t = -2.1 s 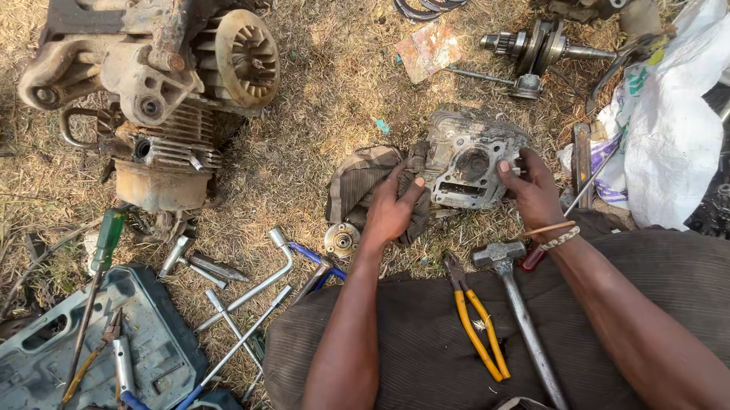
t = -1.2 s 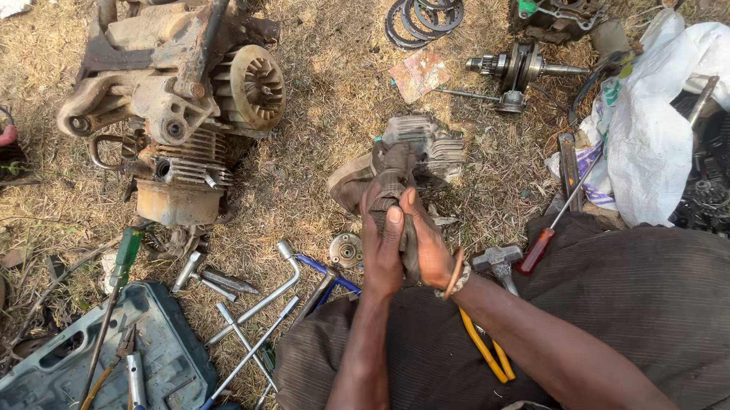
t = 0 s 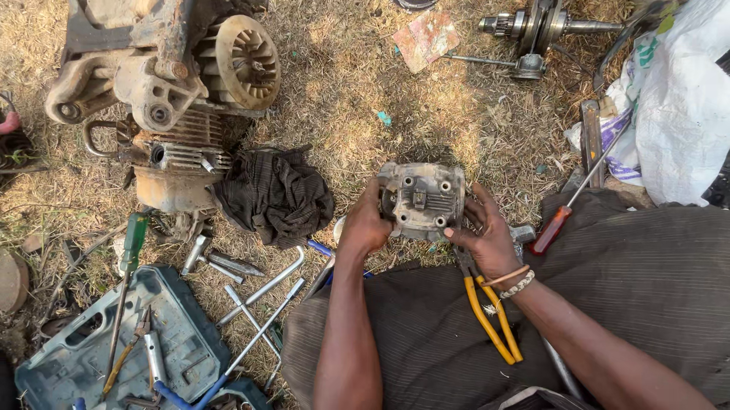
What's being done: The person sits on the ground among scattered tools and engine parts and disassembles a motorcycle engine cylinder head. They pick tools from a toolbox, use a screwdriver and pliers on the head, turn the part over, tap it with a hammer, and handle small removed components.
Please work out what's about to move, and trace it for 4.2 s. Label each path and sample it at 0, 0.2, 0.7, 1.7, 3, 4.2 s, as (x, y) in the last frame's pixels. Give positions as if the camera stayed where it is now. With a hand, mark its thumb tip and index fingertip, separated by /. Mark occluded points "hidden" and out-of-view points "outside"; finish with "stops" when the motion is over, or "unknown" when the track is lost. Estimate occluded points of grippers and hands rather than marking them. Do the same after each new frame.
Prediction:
finned metal cylinder head: (422, 200) (426, 196) (406, 182) (422, 179) (421, 178) (406, 198)
left hand: (393, 225)/(389, 184) (391, 221)/(394, 179) (384, 174)/(373, 156) (396, 229)/(383, 156) (398, 181)/(378, 171) (377, 208)/(370, 199)
right hand: (446, 233)/(474, 184) (447, 233)/(470, 181) (423, 217)/(430, 164) (459, 200)/(465, 165) (482, 152)/(455, 160) (428, 217)/(443, 191)

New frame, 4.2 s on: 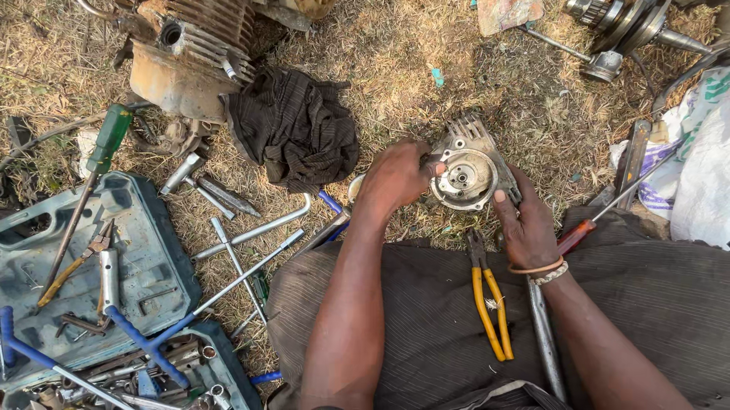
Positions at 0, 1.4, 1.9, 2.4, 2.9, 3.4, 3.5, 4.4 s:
finned metal cylinder head: (468, 169) (487, 172) stops
dark striped rag: (293, 128) (303, 127) (320, 167) (320, 167) (320, 167) (172, 205) (90, 278) (187, 311)
dark steel chisel: (326, 231) (326, 231) (326, 231) (326, 231) (326, 231) (326, 231) (326, 231) (311, 210)
left hand: (440, 170)/(427, 159) (330, 172)/(317, 141) (198, 218)/(203, 232) (272, 331)/(255, 332) (330, 253)/(290, 221) (127, 273)/(121, 263) (51, 361)/(26, 361) (336, 223)/(321, 204)
right hand: (495, 195)/(510, 170) (575, 284)/(581, 260) (591, 334)/(593, 302) (526, 353)/(525, 319) (502, 380)/(495, 351) (502, 360)/(496, 336) (501, 357)/(497, 330) (528, 331)/(548, 278)

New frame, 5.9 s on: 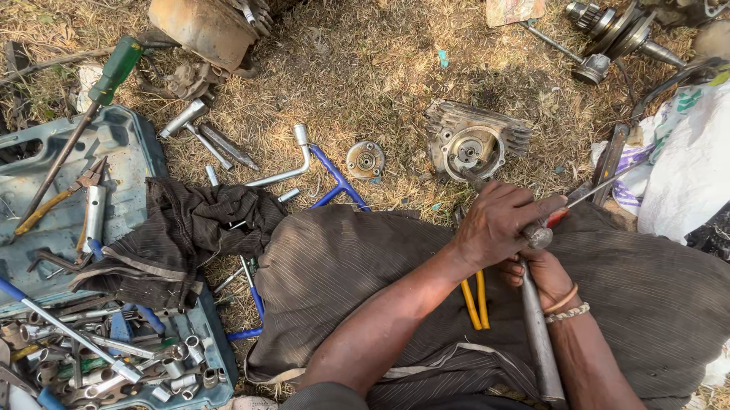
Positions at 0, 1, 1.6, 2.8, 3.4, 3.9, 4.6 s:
steel hammer: (534, 302) (653, 312) (637, 311) (562, 252) (594, 274) (605, 272) (677, 293)
dark steel chisel: (508, 208) (518, 229) (514, 216) (498, 206) (517, 217) (521, 216) (524, 222)
left hand: (543, 227)/(566, 199) (563, 244)/(557, 217) (550, 221)/(542, 191) (530, 210)/(530, 176) (546, 218)/(547, 178) (550, 224)/(545, 177) (556, 223)/(552, 183)
right hand: (514, 234)/(508, 243) (623, 327)/(634, 295) (607, 329)/(622, 303) (571, 274)/(571, 238) (586, 299)/(595, 273) (586, 290)/(600, 268) (653, 304)/(646, 262)

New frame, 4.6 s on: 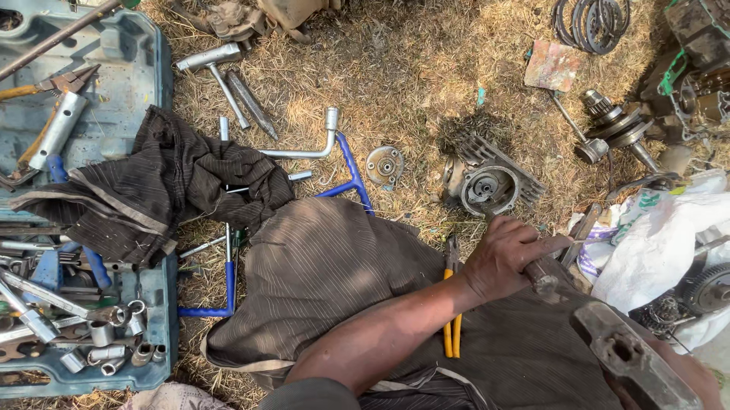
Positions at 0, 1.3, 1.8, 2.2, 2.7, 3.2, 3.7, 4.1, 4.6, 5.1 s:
steel hammer: (630, 359) (608, 368) (602, 365) (598, 362) (660, 371) (553, 345) (514, 308) stops
dark steel chisel: (532, 268) (525, 261) (526, 257) (527, 264) (524, 255) (526, 264) (324, 175) (331, 155) stops
red-handled screwdriver: (587, 241) (587, 241) (587, 241) (587, 241) (587, 241) (587, 241) (587, 241) (568, 241) outside (556, 301)
left hand: (559, 275)/(567, 240) (552, 270)/(562, 235) (549, 261)/(561, 228) (548, 269)/(563, 237) (552, 271)/(557, 228) (552, 281)/(568, 239) (408, 143)/(397, 113) (459, 149)/(490, 138) (477, 166)/(486, 151) (482, 167)/(487, 145)
right hand: (606, 365)/(610, 327) (594, 365)/(598, 340) (601, 364)/(605, 334) (598, 368)/(602, 335) (595, 370)/(599, 332) (575, 357)/(573, 320) (505, 278)/(509, 261) (523, 251)/(518, 235) (655, 337)/(664, 319) (529, 350)/(547, 328)

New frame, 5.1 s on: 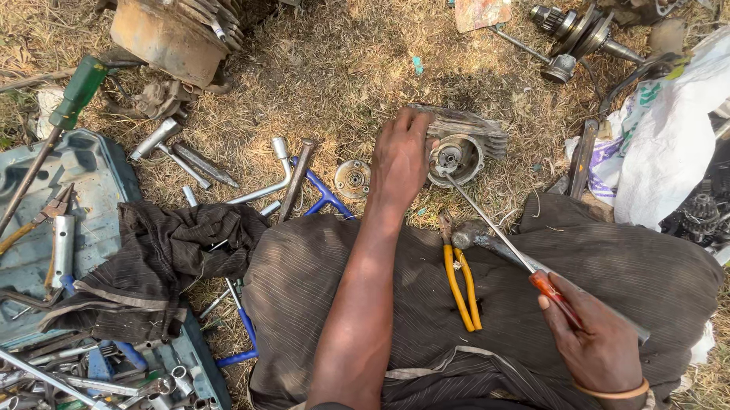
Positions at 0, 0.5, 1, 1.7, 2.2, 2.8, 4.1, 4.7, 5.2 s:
finned metal cylinder head: (461, 147) (457, 145) (454, 145) (449, 148) (436, 144) (430, 147) stops
red-handled screwdriver: (522, 260) (483, 249) (474, 231) (515, 239) (572, 243) (560, 258) (591, 296) (570, 296) (601, 301)
left hand: (432, 139)/(429, 115) (427, 138)/(423, 114) (413, 133)/(415, 118) (408, 154)/(413, 129) (420, 178)/(414, 166) (422, 174)/(408, 157) (511, 240)/(529, 228) (516, 229)/(523, 218) (517, 228)/(524, 216)
right hand: (543, 304)/(556, 276) (540, 311)/(552, 274) (550, 277)/(549, 260) (553, 268)/(559, 240) (557, 265)/(546, 271) (542, 277)/(541, 277) (545, 296)/(551, 253) (546, 284)/(532, 276) (537, 301)/(534, 263)

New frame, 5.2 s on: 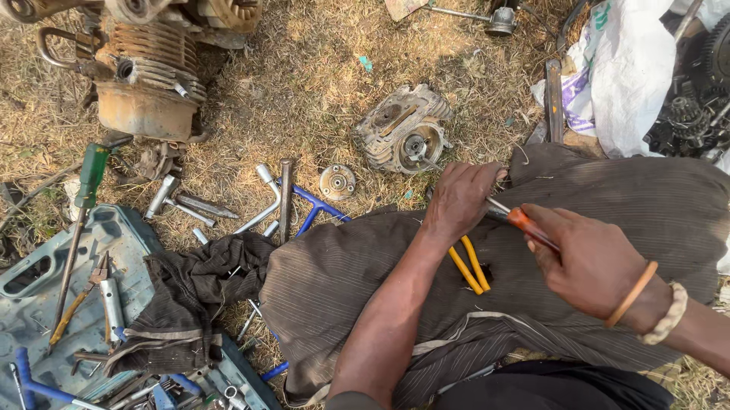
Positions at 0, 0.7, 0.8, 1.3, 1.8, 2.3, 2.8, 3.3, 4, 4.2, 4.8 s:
finned metal cylinder head: (405, 130) (405, 130) (405, 130) (405, 130) (405, 130) (405, 124) (403, 123) (402, 127) (391, 131) stops
red-handled screwdriver: (508, 212) (506, 213) (511, 214) (506, 223) (504, 228) (522, 207) (525, 192) (610, 198) (650, 208) (663, 209) (661, 207)
left hand: (494, 181)/(497, 167) (496, 183)/(498, 167) (491, 184)/(497, 173) (463, 186)/(463, 172) (462, 190)/(465, 166) (427, 161)/(437, 137) (437, 155)/(441, 139) (436, 155)/(436, 143) (439, 144)/(437, 160) (443, 152)/(436, 162) (448, 146)/(439, 155)
right hand: (527, 242)/(518, 208) (541, 263)/(549, 228) (541, 256)/(543, 212) (483, 231)/(494, 199) (479, 204)/(478, 185) (480, 187)/(484, 169) (492, 187)/(497, 158) (553, 175)/(562, 166) (598, 189)/(606, 178) (608, 191)/(615, 181) (607, 194)/(615, 183)

